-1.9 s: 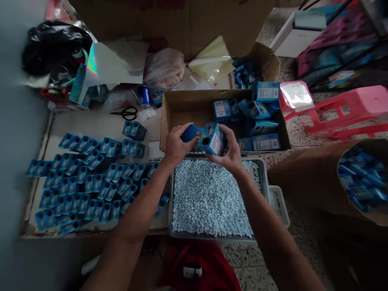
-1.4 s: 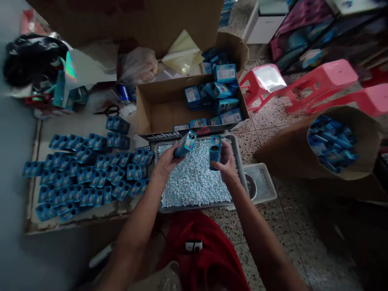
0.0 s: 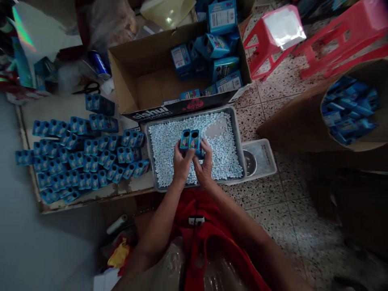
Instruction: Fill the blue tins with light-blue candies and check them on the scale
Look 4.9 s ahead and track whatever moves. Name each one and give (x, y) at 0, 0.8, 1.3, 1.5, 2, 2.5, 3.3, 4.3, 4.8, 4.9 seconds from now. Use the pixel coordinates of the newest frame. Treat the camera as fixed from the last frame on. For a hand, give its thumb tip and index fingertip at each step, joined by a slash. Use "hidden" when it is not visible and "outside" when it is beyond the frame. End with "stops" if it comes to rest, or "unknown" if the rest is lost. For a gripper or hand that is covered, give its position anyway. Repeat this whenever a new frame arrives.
blue candy tin: (185, 141) (155, 156) (158, 149) (159, 148) (176, 149) (191, 152) (179, 153) (183, 155) (183, 145) (186, 144)
blue candy tin: (195, 141) (154, 147) (159, 141) (160, 140) (180, 142) (195, 145) (179, 145) (183, 148) (185, 138) (188, 138)
left hand: (194, 145)/(186, 143) (159, 155)/(155, 149) (158, 148)/(157, 147) (160, 148)/(159, 144) (176, 151)/(179, 143) (189, 157)/(194, 141) (184, 160)/(180, 144) (188, 160)/(181, 144) (182, 156)/(184, 137) (184, 156)/(187, 137)
right hand: (192, 155)/(198, 143) (198, 178)/(201, 179) (190, 159)/(194, 161) (202, 157)/(206, 155) (212, 148)/(217, 140) unknown

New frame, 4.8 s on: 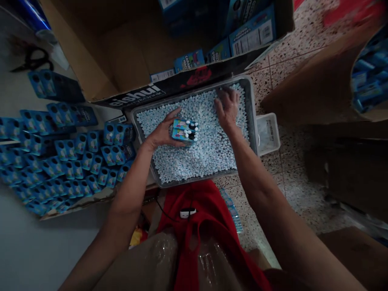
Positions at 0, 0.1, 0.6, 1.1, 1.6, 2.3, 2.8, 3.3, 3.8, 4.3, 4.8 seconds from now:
blue candy tin: (184, 135) (187, 134) (199, 157) (181, 147) (184, 153) (182, 148) (172, 139) (170, 155) (176, 150) (188, 159) (137, 204)
blue candy tin: (185, 126) (188, 125) (200, 146) (180, 138) (181, 143) (178, 140) (164, 131) (166, 146) (171, 142) (180, 150) (129, 204)
left hand: (184, 150)/(183, 125) (186, 149)/(187, 124) (200, 167)/(199, 141) (189, 149)/(180, 131) (188, 155)/(174, 137) (190, 153)/(174, 136) (179, 148)/(162, 130) (176, 163)/(164, 141) (179, 156)/(169, 140) (193, 170)/(177, 148) (141, 203)/(129, 203)
right hand: (212, 101)/(213, 95) (204, 104)/(207, 96) (224, 114)/(209, 119) (221, 120)/(205, 126) (227, 106)/(200, 116) (182, 132)/(179, 136) (200, 136)/(201, 131) (191, 136)/(193, 131) (186, 149)/(178, 144) (206, 150)/(212, 145) (187, 160)/(187, 153)

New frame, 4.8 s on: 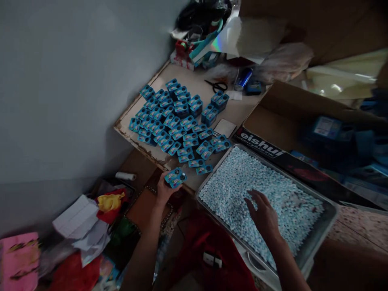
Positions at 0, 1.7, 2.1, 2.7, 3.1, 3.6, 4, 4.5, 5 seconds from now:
blue candy tin: hidden (273, 116) (268, 103) (305, 152) (262, 170) (235, 169) (235, 174) (254, 166) (272, 200)
blue candy tin: (326, 128) (323, 116) (324, 109) (332, 161) (281, 175) (245, 165) (243, 168) (266, 166) (284, 199)
left hand: (181, 184)/(173, 174) (264, 122)/(268, 116) (266, 111)/(261, 103) (308, 153)/(300, 146) (269, 187)/(263, 170) (245, 171)/(237, 171) (244, 182)/(237, 170) (257, 177)/(265, 163) (278, 213)/(283, 196)
right hand: (247, 198)/(245, 193) (319, 117)/(328, 119) (302, 114)/(329, 109) (288, 160)/(318, 154) (266, 193)/(262, 163) (257, 175)/(255, 172) (266, 171)/(265, 166) (285, 213)/(284, 205) (288, 206)/(279, 199)

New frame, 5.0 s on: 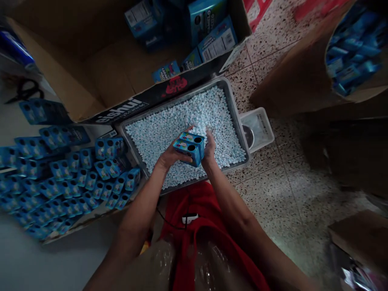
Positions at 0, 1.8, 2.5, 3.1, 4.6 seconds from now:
blue candy tin: (188, 150) (164, 149) (186, 136) (172, 152) (163, 155)
blue candy tin: (192, 141) (159, 141) (180, 126) (170, 144) (158, 147)
left hand: (193, 164)/(196, 130) (177, 150)/(158, 137) (196, 134)/(174, 124) (184, 153)/(166, 139) (173, 158)/(155, 146)
right hand: (206, 131)/(201, 130) (205, 140)/(191, 138) (208, 133)/(197, 132) unknown

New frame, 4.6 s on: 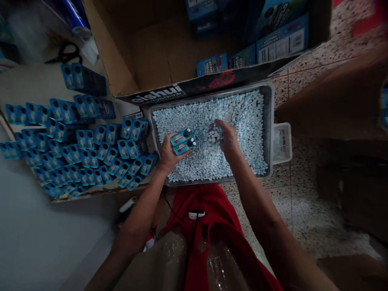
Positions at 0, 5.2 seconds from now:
right hand: (215, 119)/(213, 126) (200, 193)/(199, 192)

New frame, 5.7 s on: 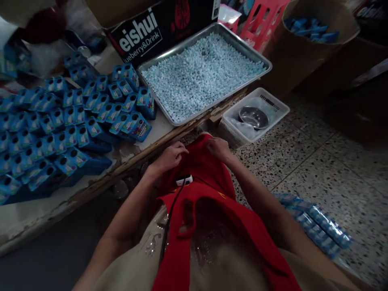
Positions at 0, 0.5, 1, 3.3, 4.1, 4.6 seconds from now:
left hand: (177, 155)/(187, 156) (165, 169)/(167, 166) (156, 167)/(159, 167) (124, 145)/(130, 136) (114, 142)/(111, 137) (114, 141)/(111, 139)
right hand: (208, 145)/(205, 147) (187, 153)/(185, 154) (206, 148)/(206, 150) (122, 143)/(133, 109) (89, 67)/(94, 68) (87, 85)/(88, 76)

